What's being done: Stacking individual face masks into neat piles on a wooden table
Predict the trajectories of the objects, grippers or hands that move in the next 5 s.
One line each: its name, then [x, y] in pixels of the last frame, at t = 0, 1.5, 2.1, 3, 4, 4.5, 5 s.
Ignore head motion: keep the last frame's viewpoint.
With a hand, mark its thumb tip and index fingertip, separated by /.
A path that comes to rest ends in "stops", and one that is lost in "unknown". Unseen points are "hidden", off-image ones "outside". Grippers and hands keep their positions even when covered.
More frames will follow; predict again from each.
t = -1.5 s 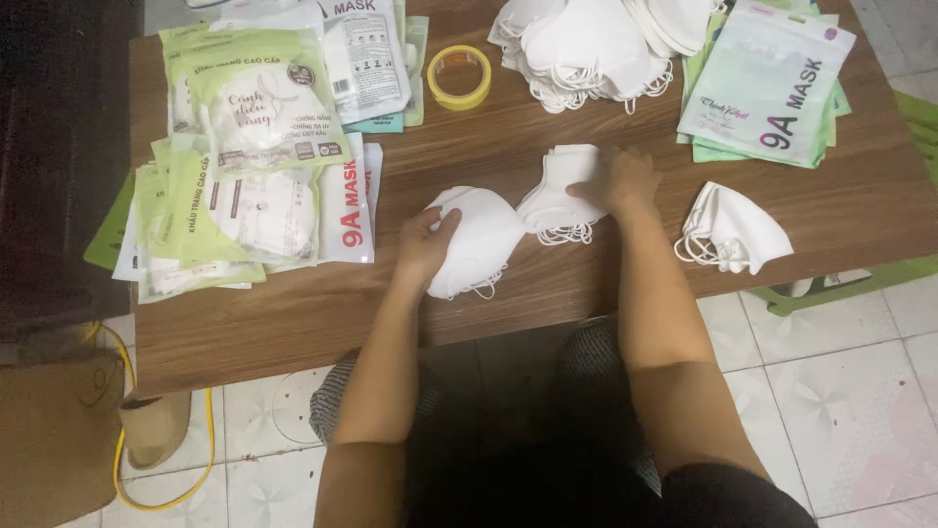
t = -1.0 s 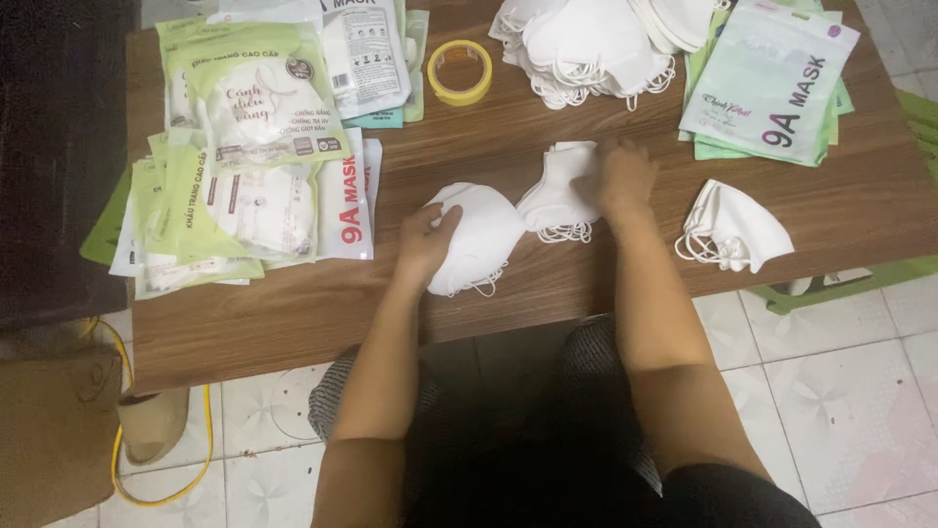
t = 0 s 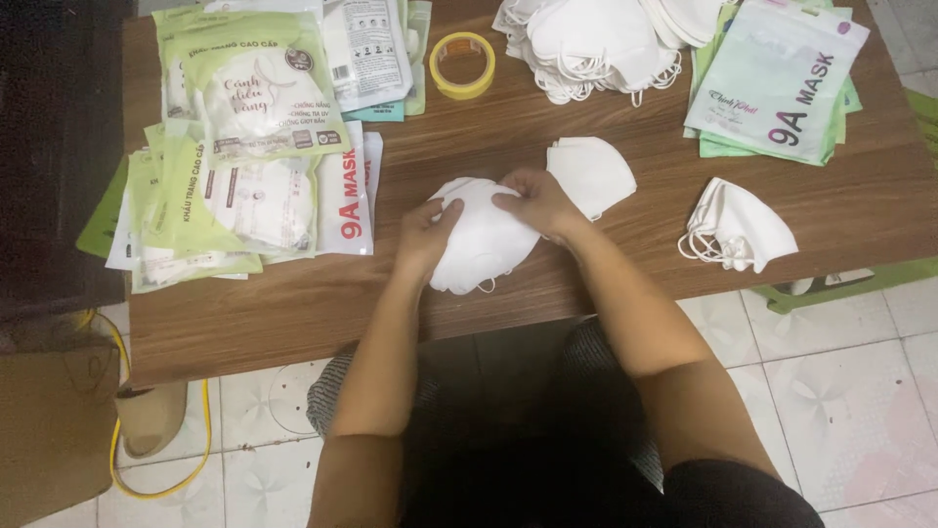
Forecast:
white folded face mask: [589, 175] [589, 175] [570, 175] [565, 181] [568, 164] [485, 232] [482, 233]
right hand: [495, 198]/[500, 193] [584, 174]/[609, 139] [612, 133]/[618, 131] [586, 177]/[606, 152] [610, 124]/[617, 115] [504, 194]/[508, 179] [491, 193]/[497, 180]

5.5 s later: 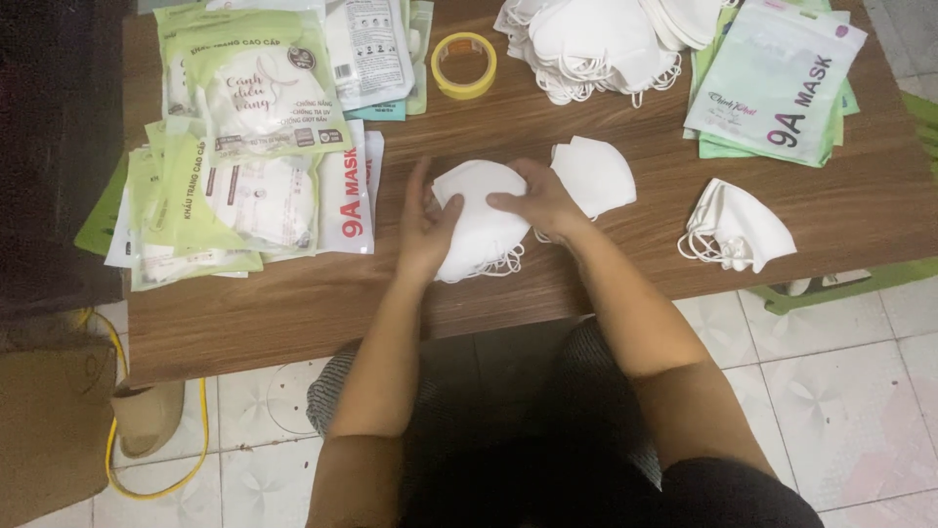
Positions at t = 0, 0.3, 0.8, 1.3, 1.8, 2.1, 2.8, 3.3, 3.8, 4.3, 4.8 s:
white folded face mask: [479, 220] [477, 228] [468, 222] [467, 224] [458, 223] hidden hidden hidden hidden hidden hidden
white folded face mask: [594, 175] [594, 175] [594, 175] [571, 172] [575, 149] [501, 218] [485, 221] [485, 222] [479, 220] hidden hidden
white folded face mask: hidden hidden hidden hidden hidden [587, 171] [587, 171] [575, 172] [582, 146] [496, 223] [487, 225]
left hand: [460, 197]/[428, 158] [473, 216]/[482, 202] [454, 207]/[459, 195] [455, 207]/[459, 196] [448, 193]/[445, 192] [467, 203]/[459, 204] [451, 199]/[451, 203] [454, 200]/[446, 205] [447, 195]/[433, 200] [452, 201]/[452, 204] [454, 200]/[442, 205]
right hand: [487, 203]/[497, 182] [486, 209]/[491, 188] [578, 186]/[606, 153] [573, 182]/[609, 149] [579, 149]/[584, 142] [509, 190]/[509, 181] [580, 183]/[610, 146] [601, 150]/[609, 137] [614, 127]/[615, 120] [515, 187]/[509, 181] [551, 163]/[549, 152]

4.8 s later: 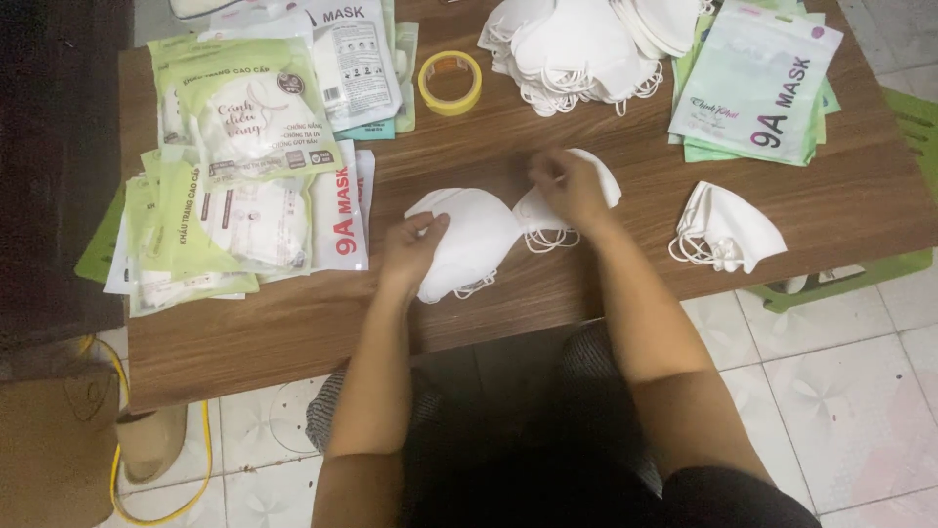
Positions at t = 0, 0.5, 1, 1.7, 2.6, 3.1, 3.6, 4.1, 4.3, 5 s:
white folded face mask: [569, 189] [556, 190] [562, 155] [472, 237] [453, 224] [456, 229] [451, 232] hidden hidden hidden
white folded face mask: hidden hidden [554, 199] [554, 199] [554, 199] [545, 192] [492, 208] [454, 242] [449, 244] [458, 246]
left hand: [441, 215]/[431, 221] [448, 220]/[442, 224] [427, 208]/[427, 209] [448, 214]/[451, 215] [430, 216]/[434, 196] [436, 223]/[439, 208] [437, 211]/[441, 210] stops
right hand: [534, 176]/[533, 165] [571, 192]/[599, 158] [607, 137]/[616, 121] [492, 207]/[496, 193] [571, 180]/[592, 157] [577, 185]/[588, 164] [572, 154]/[579, 134] [484, 210]/[489, 190] [494, 204]/[497, 181] [536, 175]/[541, 155]

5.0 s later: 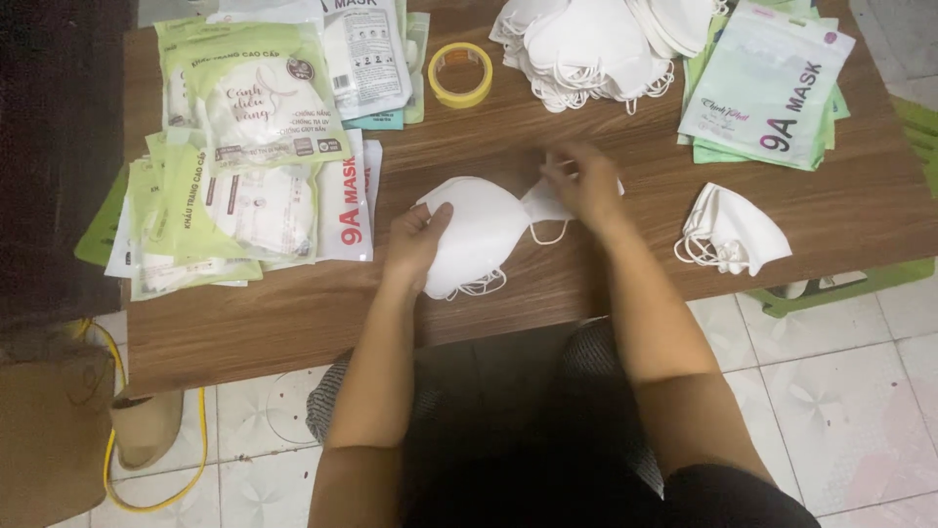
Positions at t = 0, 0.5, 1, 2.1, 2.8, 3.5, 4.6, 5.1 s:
stack of white face masks: [469, 239] [468, 245] [465, 232] [466, 226] [408, 177] [448, 191] [471, 201] [491, 201]
white folded face mask: [554, 197] [562, 188] [536, 197] [317, 295] [298, 223] [424, 180] [456, 224] hidden
pile of white face masks: hidden hidden hidden hidden [481, 227] [549, 153] [564, 177] [564, 177]
white folded face mask: hidden hidden hidden hidden hidden [560, 151] [568, 184] [516, 223]
left hand: [446, 205]/[446, 208] [453, 216]/[445, 219] [441, 200]/[448, 203] [435, 192]/[448, 201] [363, 171]/[369, 162] [418, 174]/[424, 173] [455, 192]/[460, 190] [483, 193]/[488, 193]
right hand: [543, 171]/[548, 151] [572, 186]/[589, 166] [559, 179]/[563, 137] [495, 204]/[497, 163] [480, 261]/[478, 223] [563, 152]/[588, 107] [591, 162]/[589, 151] [524, 189]/[521, 179]

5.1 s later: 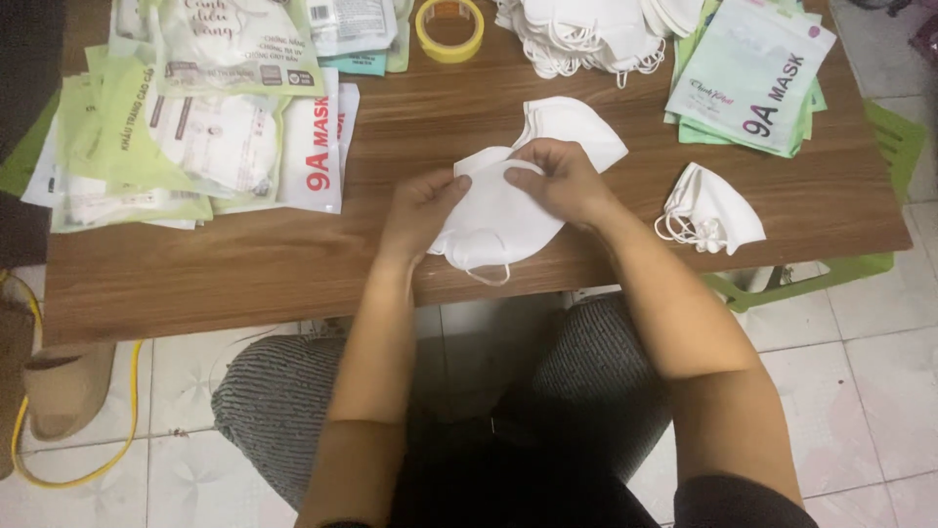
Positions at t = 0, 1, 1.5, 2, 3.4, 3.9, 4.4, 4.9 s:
stack of white face masks: [472, 191] [492, 227] [471, 212] [463, 206] [469, 218] [459, 210] [474, 215] [478, 211]
white folded face mask: [498, 217] [498, 223] [474, 210] [464, 205] hidden hidden hidden hidden
white folded face mask: [576, 135] [576, 135] [576, 135] [580, 136] [482, 218] [469, 208] hidden hidden
white folded face mask: hidden hidden hidden hidden [560, 157] [553, 170] [494, 215] [488, 211]
left hand: [464, 181]/[469, 182] [479, 209]/[460, 151] [459, 201]/[468, 185] [448, 189]/[454, 175] [443, 192]/[442, 185] [438, 189]/[436, 179] [451, 188]/[462, 189] [441, 185]/[449, 183]
right hand: [511, 180]/[508, 169] [525, 175]/[523, 153] [575, 163]/[601, 126] [611, 116]/[613, 101] [571, 167]/[606, 110] [588, 142]/[584, 130] [518, 180]/[513, 160] [509, 192]/[510, 161]

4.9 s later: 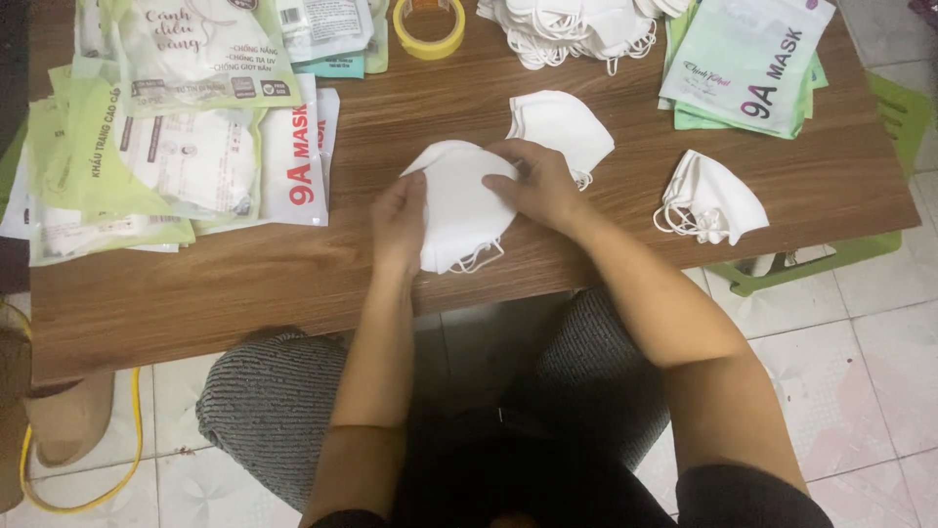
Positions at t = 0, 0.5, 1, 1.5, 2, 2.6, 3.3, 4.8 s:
stack of white face masks: [457, 205] [430, 193] [453, 206] [447, 208] [454, 207] [445, 208] [461, 211] [451, 212]
white folded face mask: [467, 205] [456, 181] [462, 204] [452, 208] [456, 205] [446, 206] hidden hidden
white folded face mask: [564, 129] [564, 129] [564, 129] [564, 129] [570, 146] [561, 156] [483, 210] [469, 211]
white folded face mask: hidden hidden hidden hidden hidden hidden [560, 144] [541, 144]
left hand: [416, 181]/[426, 179] [389, 174]/[403, 166] [421, 184]/[425, 178] [415, 185]/[408, 150] [432, 200]/[430, 183] [431, 191]/[434, 184] [437, 193]/[433, 185] [427, 191]/[426, 190]
right hand: [486, 185]/[485, 153] [520, 150]/[513, 143] [508, 169]/[506, 171] [547, 156]/[580, 119] [567, 153]/[605, 109] [582, 126]/[579, 115] [569, 139]/[576, 116] [577, 121]/[575, 108]

